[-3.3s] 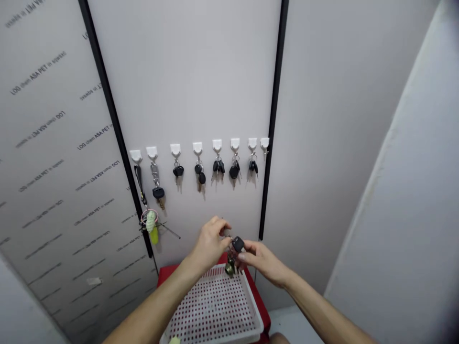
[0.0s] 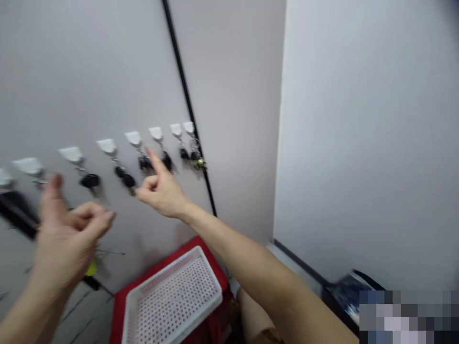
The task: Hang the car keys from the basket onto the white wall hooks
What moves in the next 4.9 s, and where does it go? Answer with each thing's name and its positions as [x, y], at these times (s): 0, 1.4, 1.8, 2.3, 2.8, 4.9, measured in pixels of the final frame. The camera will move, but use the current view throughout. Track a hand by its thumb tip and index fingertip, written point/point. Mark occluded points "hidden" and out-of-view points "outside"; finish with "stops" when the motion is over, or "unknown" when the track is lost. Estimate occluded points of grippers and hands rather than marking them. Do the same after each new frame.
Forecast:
black keys on silver clip: hidden [51, 195] [106, 221] [108, 243] [167, 284] [167, 284]
key bunch with brass charm: [199, 160] [199, 160] [199, 160] [199, 160] [199, 160] [190, 145]
small black key bunch on ring: [90, 182] [90, 182] [92, 181] [84, 191] hidden hidden
black oval-headed key bunch: [125, 178] [107, 164] [118, 161] [98, 179] hidden hidden
slim black key bunch: [184, 154] [184, 154] [184, 154] [184, 154] [184, 154] [189, 146]
left hand: [110, 225]/[57, 191] outside/[6, 174] [89, 190]/[92, 195] [83, 201]/[83, 210] [135, 210]/[133, 196] outside
right hand: [138, 195]/[149, 150] [90, 149]/[92, 155] [103, 153]/[110, 162] [80, 172]/[95, 184] [161, 173]/[162, 165] [182, 148]/[185, 146]

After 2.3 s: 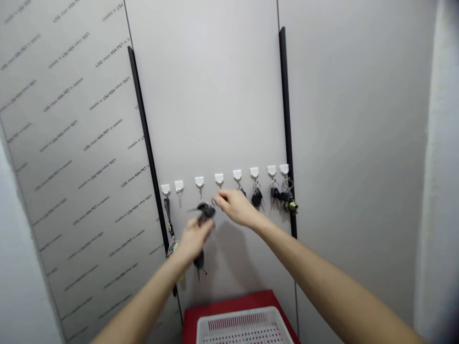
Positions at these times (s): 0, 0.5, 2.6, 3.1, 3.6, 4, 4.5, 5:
black strap keychain with green and yellow charms: [173, 241] [173, 241] [173, 241] [158, 243] [180, 257] [196, 327] outside outside
black keys on silver clip: [199, 258] [232, 338] stops
key bunch with brass charm: [290, 201] [290, 201] [290, 189] [319, 180] [306, 172] [294, 278] outside outside
slim black key bunch: [275, 193] [275, 193] [284, 188] [278, 170] [277, 174] [267, 270] outside hidden
left hand: [213, 221]/[210, 228] [235, 240]/[230, 224] [161, 220]/[159, 219] [155, 202]/[156, 205] [180, 210]/[182, 214] [206, 264]/[210, 272] [212, 329]/[216, 319] [195, 230]/[205, 257]
right hand: [216, 199]/[220, 210] [262, 211]/[260, 203] [284, 191]/[283, 189] [284, 176]/[293, 176] [274, 164]/[283, 167] [267, 254]/[276, 265] [253, 332]/outside [240, 220]/[240, 251]

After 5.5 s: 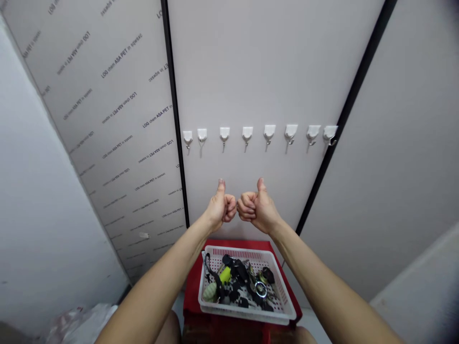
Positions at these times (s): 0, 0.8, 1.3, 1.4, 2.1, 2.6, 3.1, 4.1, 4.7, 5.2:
black strap keychain with green and yellow charms: [215, 282] [208, 283] [213, 258] [206, 238] [181, 189] [186, 189] [188, 194] stops
black keys on silver clip: [229, 262] [229, 262] [229, 262] [229, 262] [229, 262] [229, 262] [230, 266] [221, 252] [208, 173] [205, 167]
left hand: [222, 180]/[230, 208] [202, 267]/[204, 267] [209, 244]/[214, 240] [211, 218]/[218, 218] [187, 165]/[190, 169] [190, 191]/[188, 180] [224, 267]/[231, 254] [224, 242]/[223, 244] [205, 163]/[210, 169] [201, 158]/[206, 163]
right hand: [259, 178]/[255, 207] [211, 269]/[212, 273] [212, 231]/[214, 235] [210, 205]/[212, 210] [186, 152]/[186, 157] [209, 201]/[207, 202] [239, 282]/[234, 273] [229, 245]/[231, 252] [203, 153]/[206, 156] [199, 147]/[198, 146]

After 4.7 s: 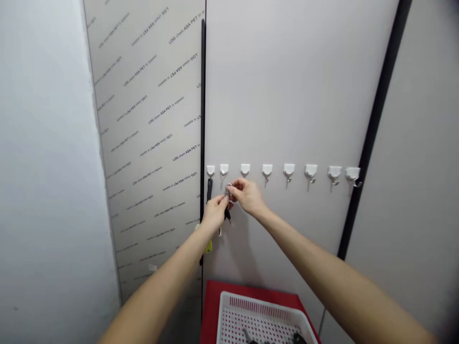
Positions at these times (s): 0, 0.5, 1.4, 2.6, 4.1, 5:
bulky black key bunch: hidden hidden outside [251, 303] [243, 194] [242, 192]
left hand: [229, 198]/[233, 204] [224, 191]/[228, 197] outside [249, 304]/[248, 296] [240, 201]/[243, 190] outside
right hand: [227, 188]/[229, 191] [222, 182]/[220, 180] outside [258, 291]/[256, 293] [251, 191]/[247, 193] outside

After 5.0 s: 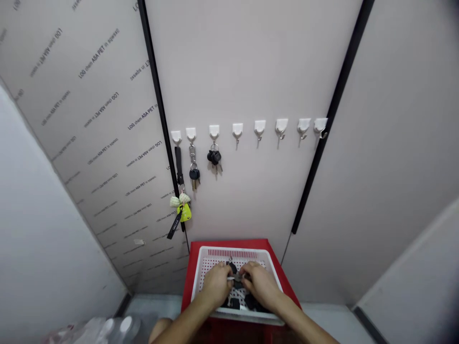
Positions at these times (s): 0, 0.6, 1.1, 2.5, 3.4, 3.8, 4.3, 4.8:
key bunch with brass charm: [239, 279] [242, 268] [227, 268] [233, 159] [236, 164] stops
small black key bunch on ring: hidden hidden hidden hidden hidden [230, 276] [236, 259] [232, 261]
left hand: [229, 284]/[233, 279] [253, 285]/[255, 281] [229, 253]/[231, 256] [234, 157]/[234, 153] [221, 284]/[225, 269] [227, 285]/[232, 265] [239, 268]/[241, 266] [237, 268]/[237, 263]
right hand: [245, 280]/[241, 278] [238, 245]/[235, 246] [239, 242]/[234, 243] [239, 141]/[239, 141] [238, 288]/[228, 271] [238, 280]/[230, 281] [242, 260]/[233, 254] [236, 257]/[233, 262]

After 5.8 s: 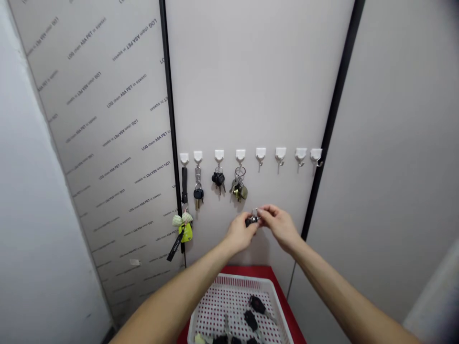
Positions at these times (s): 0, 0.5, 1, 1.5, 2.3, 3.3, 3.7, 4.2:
small black key bunch on ring: [252, 219] [260, 173] [259, 180] stops
slim black key bunch: hidden hidden hidden [245, 331] [236, 273] [275, 200] [280, 172] [279, 177]
left hand: [256, 226]/[257, 221] [261, 184]/[259, 172] [251, 238]/[252, 224] [233, 342]/[238, 331] [238, 273]/[233, 267] [270, 215]/[274, 200] [282, 185]/[282, 172] [239, 290]/[242, 276]
right hand: [257, 211]/[258, 213] [267, 163]/[268, 164] [266, 206]/[262, 198] [255, 333]/[246, 320] [239, 284]/[239, 279] [281, 192]/[279, 198] [286, 161]/[283, 167] [264, 278]/[256, 275]

